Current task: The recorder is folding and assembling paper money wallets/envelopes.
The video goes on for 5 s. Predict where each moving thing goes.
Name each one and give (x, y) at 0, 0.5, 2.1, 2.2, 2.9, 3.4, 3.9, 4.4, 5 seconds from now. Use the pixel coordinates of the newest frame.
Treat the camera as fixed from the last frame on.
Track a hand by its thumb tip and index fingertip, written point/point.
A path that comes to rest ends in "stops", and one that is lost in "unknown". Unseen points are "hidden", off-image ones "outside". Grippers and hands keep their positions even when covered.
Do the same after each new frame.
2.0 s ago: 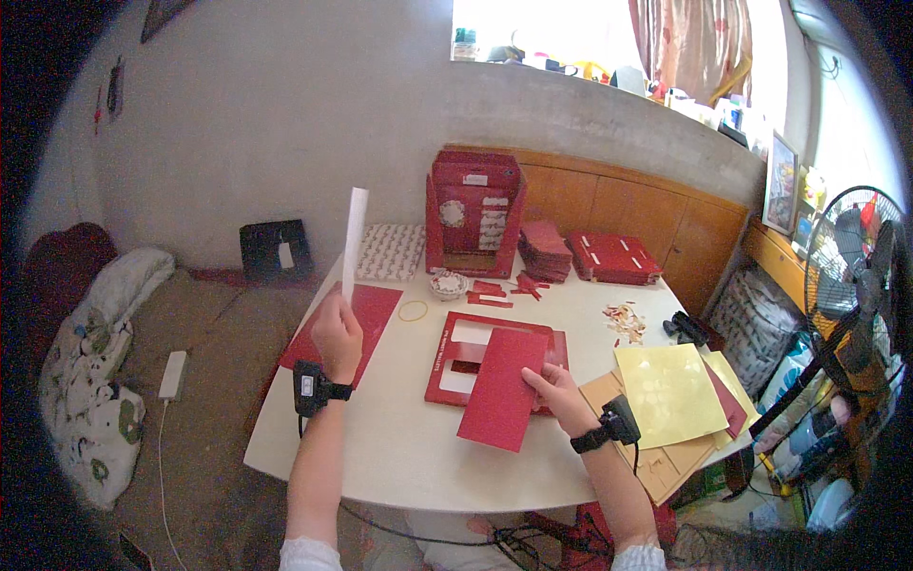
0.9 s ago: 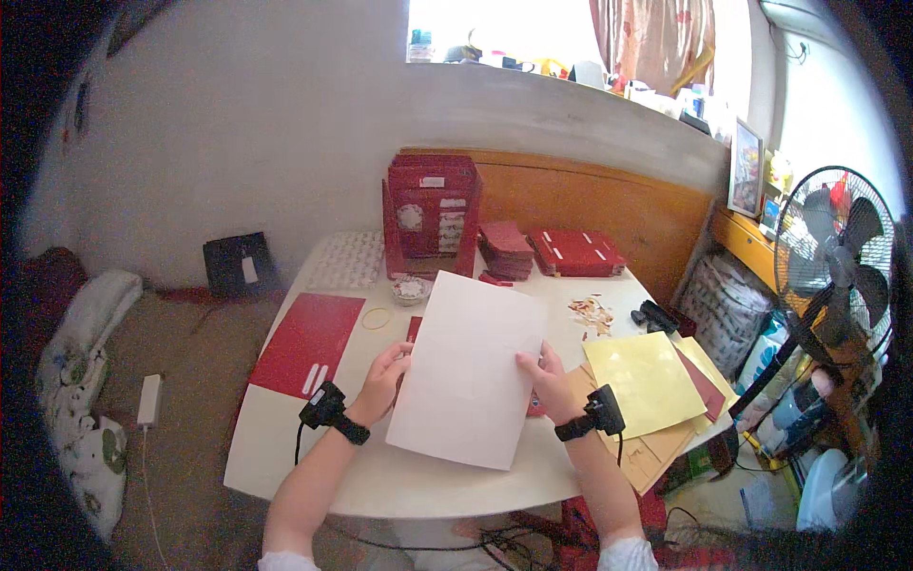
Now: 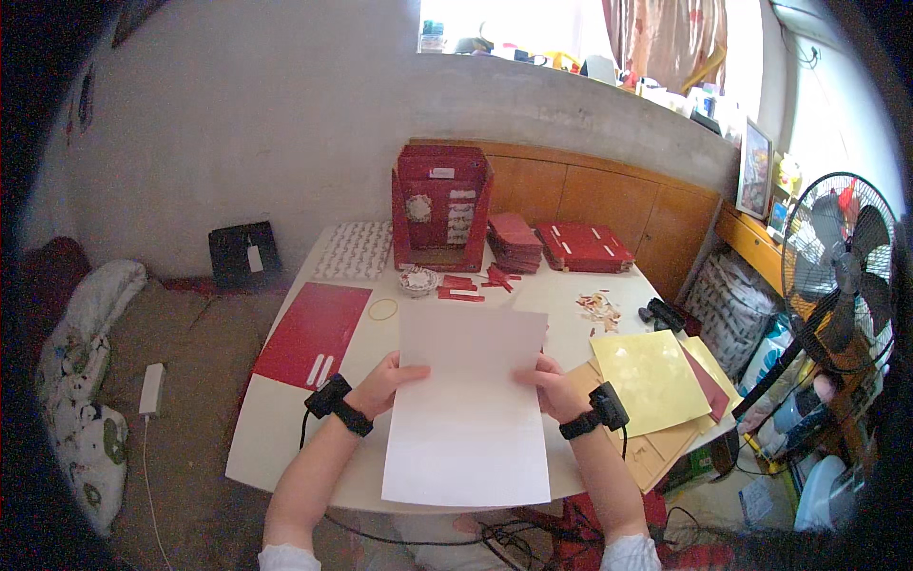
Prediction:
red and white paper sheet: (468, 407) (478, 428) (464, 456) (464, 456) (463, 463) (461, 463) (462, 464) (460, 475) (462, 464)
left hand: (428, 370)/(437, 356) (427, 382)/(452, 377) (455, 415)/(449, 427) (456, 418)/(450, 430) (458, 433)/(454, 437) (457, 435)/(456, 437) (458, 424)/(455, 434) (458, 423)/(454, 435) (460, 415)/(455, 433)
right hand: (517, 373)/(505, 357) (527, 377)/(506, 378) (498, 369)/(477, 381) (493, 374)/(476, 386) (479, 393)/(470, 397) (477, 397)/(469, 398) (478, 397)/(470, 402) (468, 406)/(460, 411) (475, 396)/(469, 403)

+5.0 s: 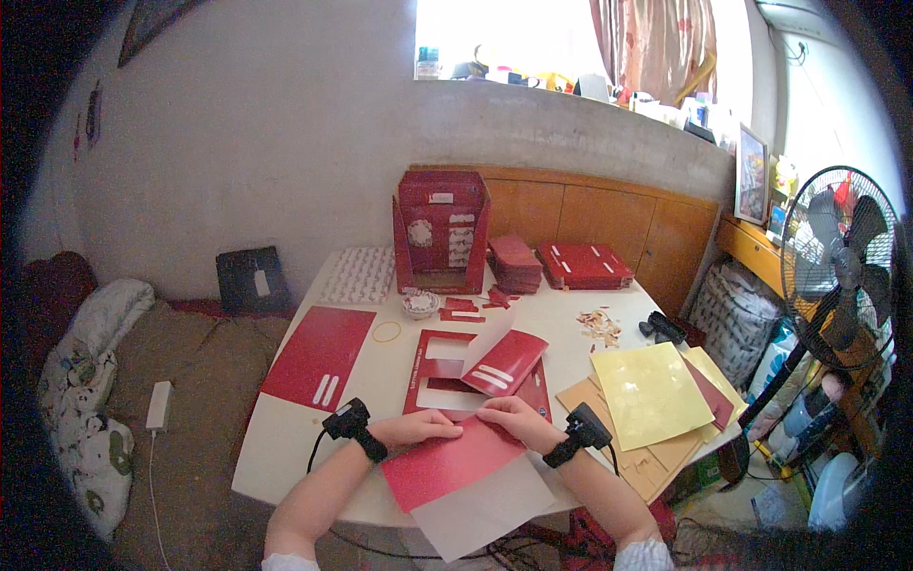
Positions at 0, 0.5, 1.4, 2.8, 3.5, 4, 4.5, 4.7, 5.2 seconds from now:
red and white paper sheet: (465, 480) (467, 473) (469, 467) (478, 460) (481, 452) (483, 447) (474, 425) (480, 419) (474, 397)
left hand: (462, 432)/(458, 449) (459, 426)/(455, 442) (449, 424)/(448, 438) (437, 420)/(436, 430) (428, 405)/(427, 417) (426, 399)/(429, 419) (415, 386)/(435, 397) (437, 425)/(448, 410) (439, 396)/(441, 380)
right hand: (477, 413)/(472, 420) (484, 407)/(480, 415) (490, 399)/(484, 408) (502, 388)/(494, 394) (509, 381)/(503, 388) (513, 376)/(506, 384) (527, 364)/(518, 370) (539, 359)/(522, 365) (512, 384)/(503, 376)

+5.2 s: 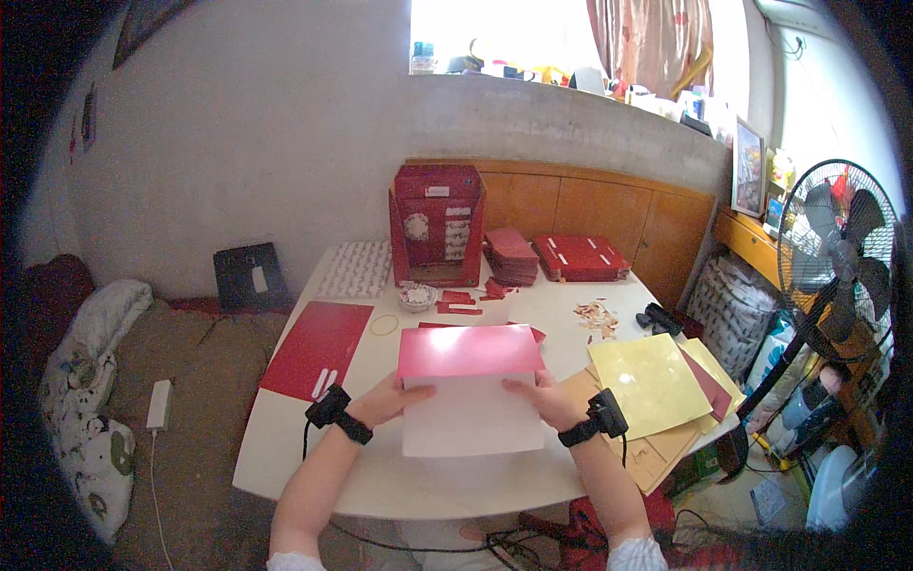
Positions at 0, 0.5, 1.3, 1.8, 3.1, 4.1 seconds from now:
red and white paper sheet: (472, 388) (466, 397) (457, 396) (449, 395) (479, 469) (480, 471)
left hand: (438, 388)/(439, 372) (419, 387)/(428, 365) (395, 344)/(400, 345) (387, 348)/(417, 349) (470, 437)/(473, 435) (459, 417)/(457, 435)
right hand: (509, 375)/(500, 368) (515, 390)/(500, 372) (499, 414)/(486, 410) (499, 408)/(488, 404) (487, 402)/(483, 404) (487, 397)/(487, 409)

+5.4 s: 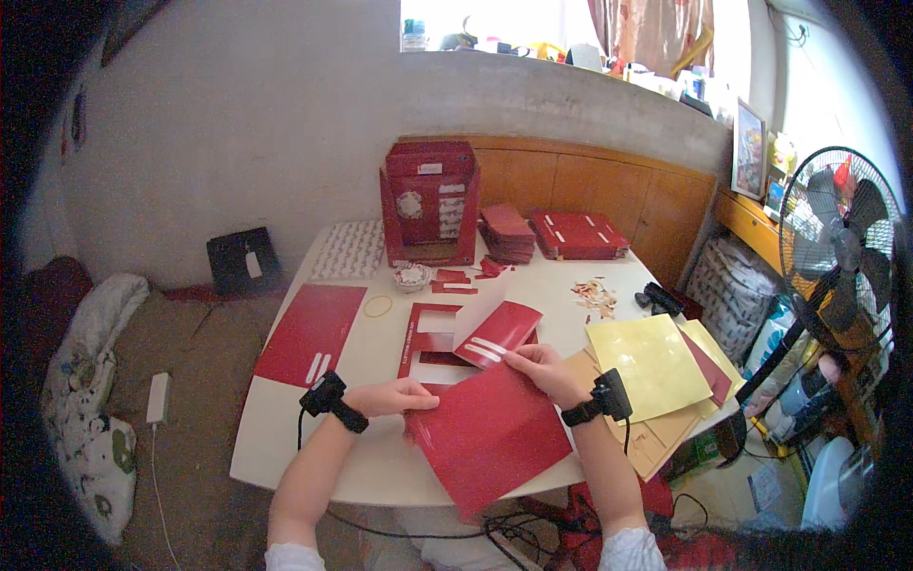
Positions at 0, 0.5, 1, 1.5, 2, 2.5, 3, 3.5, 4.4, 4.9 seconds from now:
red and white paper sheet: (488, 434) (494, 428) (498, 430) (459, 383) (451, 388) (454, 390) (440, 361) (424, 349) (449, 375) (447, 372)
left hand: (438, 403)/(432, 421) (435, 384)/(432, 410) (436, 392)/(423, 408) (461, 382)/(480, 388) (434, 356)/(460, 352) (447, 368)/(454, 361) (438, 361)/(441, 351) (420, 347)/(424, 342) (447, 372)/(452, 367) (445, 370)/(449, 365)
right hand: (507, 355)/(501, 367) (515, 352)/(509, 359) (514, 348)/(510, 360) (512, 347)/(490, 340) (465, 405)/(451, 373) (472, 382)/(467, 370) (496, 340)/(492, 320) (493, 322)/(501, 324) (492, 356)/(509, 339) (497, 364)/(507, 327)

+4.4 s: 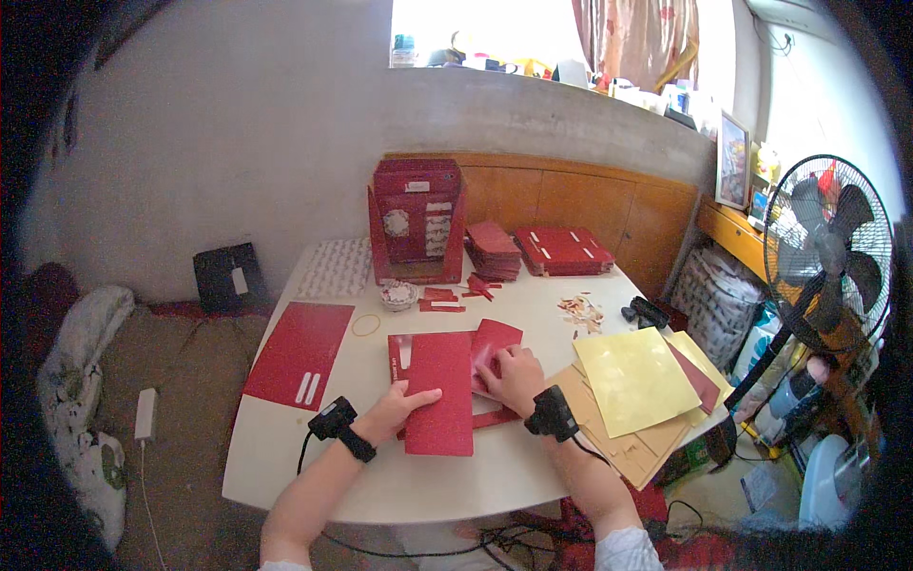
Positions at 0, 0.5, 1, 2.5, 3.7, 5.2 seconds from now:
red and white paper sheet: (439, 393) (438, 390) (415, 358) (443, 390) (452, 398) (453, 404)
red and white paper sheet: (494, 348) (492, 347) (501, 317) (485, 400) (492, 398) (492, 403)
glossy yellow sheet: hidden hidden hidden (633, 379) (600, 367) (602, 362)
left hand: (438, 390)/(442, 385) (436, 388)/(439, 383) (408, 361)/(416, 354) (435, 385)/(445, 379) (443, 394)/(454, 391) (443, 396)/(454, 396)
right hand: (482, 373)/(498, 356) (486, 381)/(496, 344) (519, 336)/(516, 331) (646, 369)/(661, 359) (647, 391)/(655, 380) (595, 414)/(606, 384)

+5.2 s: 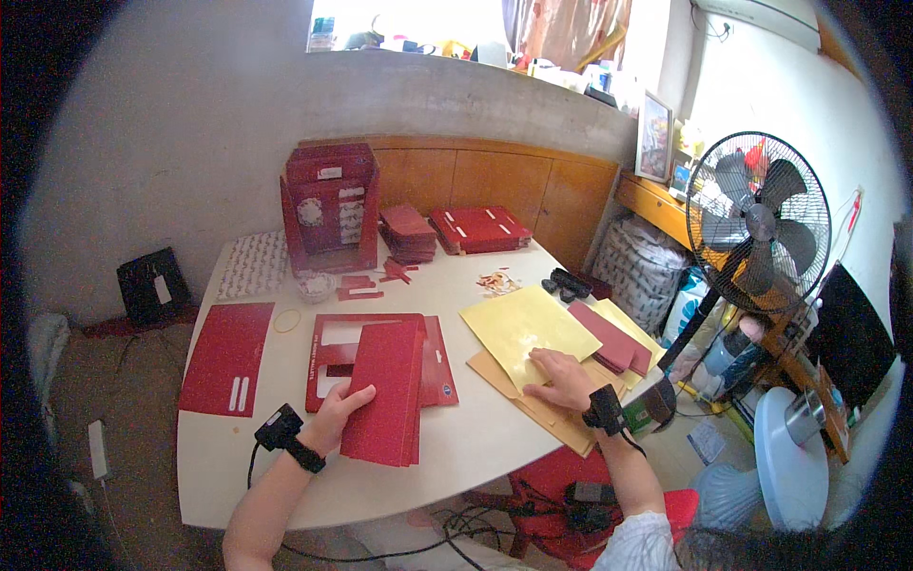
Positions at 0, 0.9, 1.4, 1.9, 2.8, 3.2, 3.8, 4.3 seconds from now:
red and white paper sheet: (382, 393) (383, 394) (384, 397) (390, 396) (386, 393) (370, 382) (370, 378) (386, 387)
red and white paper sheet: (418, 388) (420, 389) (419, 393) (427, 391) (422, 389) (408, 381) (404, 373) (424, 376)
glossy yellow sheet: (528, 335) (507, 352) stops
dark red envelope: (603, 335) (603, 335) (579, 335) (566, 335) (563, 299) (416, 333) (304, 343) (378, 359)
left hand: (371, 386)/(382, 384) (373, 386)/(385, 386) (378, 390)/(389, 388) (380, 388)/(389, 388) (374, 382)/(386, 384) (359, 372)/(375, 368) (358, 374)/(370, 363) (387, 399)/(339, 351)
right hand: (528, 388)/(535, 357) (544, 353)/(546, 342) (572, 333)/(581, 331) (582, 329)/(582, 318) (606, 300)/(606, 294) (530, 289)/(537, 276) (436, 336)/(440, 314) (425, 364)/(424, 326)

